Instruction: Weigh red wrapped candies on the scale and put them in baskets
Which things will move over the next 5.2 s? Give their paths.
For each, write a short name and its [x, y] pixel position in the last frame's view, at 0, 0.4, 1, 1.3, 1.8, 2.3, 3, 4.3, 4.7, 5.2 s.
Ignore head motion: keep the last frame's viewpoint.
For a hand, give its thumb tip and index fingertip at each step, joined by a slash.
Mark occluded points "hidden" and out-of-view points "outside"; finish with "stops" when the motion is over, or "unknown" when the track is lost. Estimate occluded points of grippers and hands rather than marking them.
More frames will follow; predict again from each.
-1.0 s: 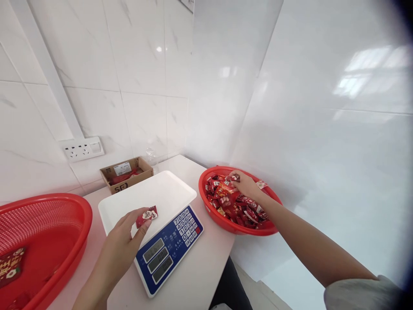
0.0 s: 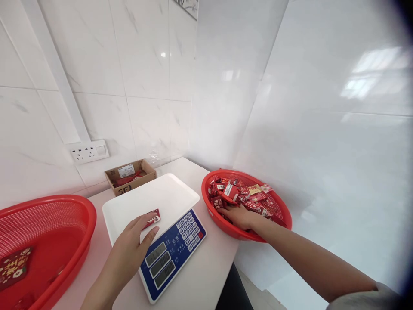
large red packet with flower pattern: hidden hidden hidden [203, 194] [172, 207] [169, 208] [167, 208] [161, 227] [157, 234] [160, 236]
small dark red candy packet: hidden hidden [226, 194] [217, 180] [183, 192] [166, 229] [134, 216] [148, 226] hidden hidden
left hand: [154, 223]/[156, 216] [153, 224]/[155, 216] [152, 225]/[154, 217] [153, 232]/[159, 220] [153, 234]/[157, 218] [168, 236]/[172, 225] [138, 216]/[136, 214] [160, 224]/[169, 226] [161, 226]/[165, 235] [162, 227]/[171, 236]
right hand: [230, 222]/[215, 211] [219, 218]/[217, 212] [222, 198]/[223, 195] [209, 185]/[210, 182] [178, 195]/[178, 192] [160, 227]/[153, 214] [172, 211]/[164, 205] [157, 233]/[153, 224] [156, 237]/[153, 231] [156, 235]/[158, 245]

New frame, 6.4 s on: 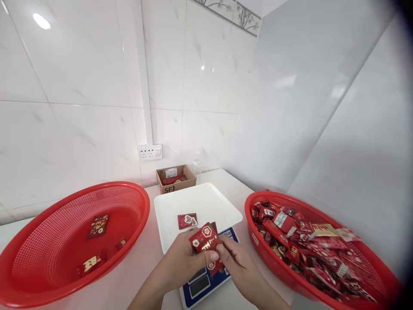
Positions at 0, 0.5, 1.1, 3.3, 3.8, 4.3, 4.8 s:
large red packet with flower pattern: [206, 241] [189, 233] [215, 261] [197, 225] [200, 229] [210, 237] [217, 255]
small dark red candy packet: hidden [198, 219] [216, 244] [202, 212] [204, 214] [209, 222] [213, 236]
left hand: [223, 255]/[218, 252] [202, 234]/[202, 230] [223, 277]/[227, 272] [203, 230]/[204, 225] [207, 236]/[208, 230] [217, 246]/[216, 247] [225, 264]/[213, 267]
right hand: [215, 242]/[213, 260] [222, 247]/[216, 230] [217, 265]/[221, 267] unknown

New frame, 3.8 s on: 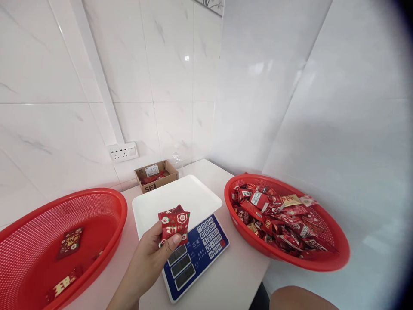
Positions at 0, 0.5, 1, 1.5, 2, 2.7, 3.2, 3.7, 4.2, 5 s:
large red packet with flower pattern: [174, 225] [183, 231] [190, 248] [194, 248] [206, 217] [205, 236] [196, 252] [205, 272] [205, 270] [204, 269]
small dark red candy packet: [178, 209] [181, 217] [185, 230] [188, 232] [167, 212] [178, 227] [177, 228] [183, 240] stops
left hand: [180, 231]/[184, 224] [189, 239]/[191, 239] [200, 254]/[190, 259] [203, 258]/[193, 261] [172, 220]/[180, 222] [180, 227]/[184, 221] [181, 229]/[182, 220] [189, 234]/[190, 227] [184, 224]/[178, 237] [184, 229]/[185, 226]

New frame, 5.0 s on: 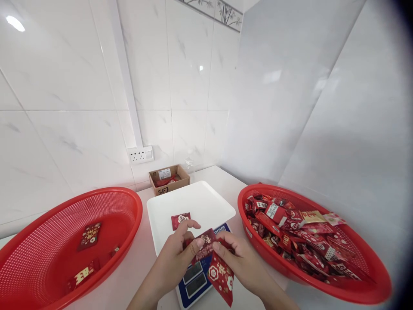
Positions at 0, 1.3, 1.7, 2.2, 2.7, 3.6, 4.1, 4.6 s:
small red candy packet with white emblem: [181, 220] hidden hidden [174, 233] [175, 227] stops
large red packet with flower pattern: [221, 276] [190, 227] [196, 228] stops
small dark red candy packet: [203, 245] [196, 215] [197, 210] [195, 209] [184, 212] stops
left hand: [201, 234]/[199, 231] [188, 232]/[189, 222] [194, 241]/[200, 228] [171, 231]/[182, 227] [174, 224]/[184, 221] [171, 212]/[171, 207] stops
right hand: [211, 240]/[210, 248] [203, 216]/[198, 211] [199, 223]/[190, 215] [203, 226]/[193, 226] [202, 216]/[189, 210] unknown

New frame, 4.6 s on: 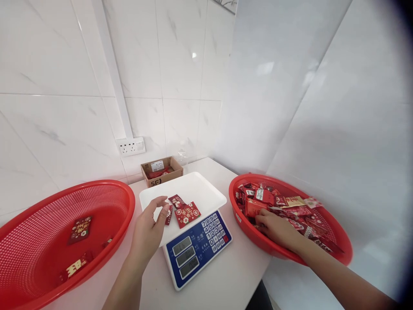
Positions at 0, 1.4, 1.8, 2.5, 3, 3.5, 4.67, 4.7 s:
small red candy packet with white emblem: [168, 215] [168, 215] [168, 215] [168, 215] [168, 215] [165, 205] [172, 206] [172, 206]
small dark red candy packet: [176, 202] [176, 202] [176, 202] [176, 202] [176, 202] [181, 196] stops
red and yellow snack packet: hidden [203, 229] [201, 217] [197, 198] [197, 194] stops
left hand: [167, 203]/[167, 199] [205, 228]/[205, 218] [186, 213]/[184, 205] [180, 223]/[182, 214] [180, 222]/[181, 211] [174, 219]/[174, 205] [164, 203]/[162, 197] [165, 203]/[163, 197]
right hand: [259, 225]/[260, 231] [207, 236]/[208, 236] [206, 220]/[207, 224] [196, 213]/[194, 206] [185, 219]/[182, 207] [178, 213]/[179, 202] [264, 228]/[255, 224] [265, 230]/[255, 223]

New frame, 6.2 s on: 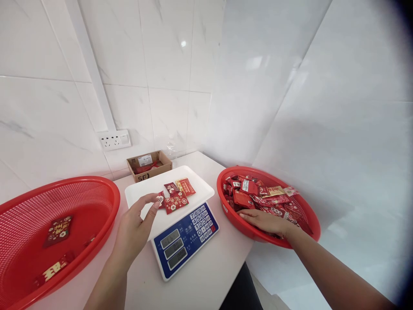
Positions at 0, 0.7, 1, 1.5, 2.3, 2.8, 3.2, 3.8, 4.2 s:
small red candy packet with white emblem: hidden hidden hidden [214, 208] [186, 238] [184, 234] [179, 228] [182, 228] [195, 199]
left hand: [158, 200]/[158, 198] [157, 201]/[158, 199] [156, 201]/[157, 199] [189, 224]/[189, 210] [193, 232]/[193, 241] [189, 225]/[189, 235] [182, 214]/[177, 222] [178, 212]/[173, 225] [156, 201]/[155, 202]

